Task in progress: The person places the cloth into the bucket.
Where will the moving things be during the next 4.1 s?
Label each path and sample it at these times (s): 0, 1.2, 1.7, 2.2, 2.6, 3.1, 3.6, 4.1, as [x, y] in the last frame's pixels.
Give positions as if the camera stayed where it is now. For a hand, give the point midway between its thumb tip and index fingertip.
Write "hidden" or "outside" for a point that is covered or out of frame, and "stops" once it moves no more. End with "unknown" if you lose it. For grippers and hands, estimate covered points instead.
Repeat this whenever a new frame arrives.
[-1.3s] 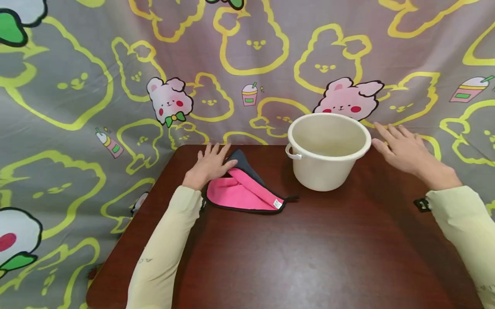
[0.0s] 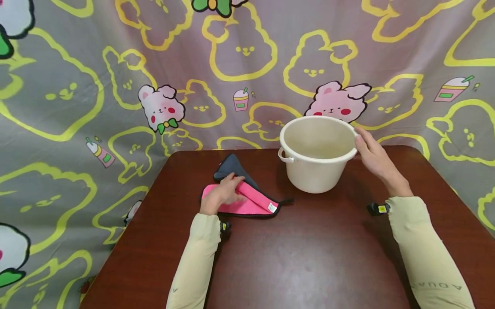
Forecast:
pink and dark gray cloth: [244, 191] [243, 196] [246, 191] [248, 175] [247, 163] [251, 140] [274, 122] [311, 110]
left hand: [245, 187] [239, 193] [240, 185] [237, 168] [232, 156] [235, 134] [256, 116] [285, 103]

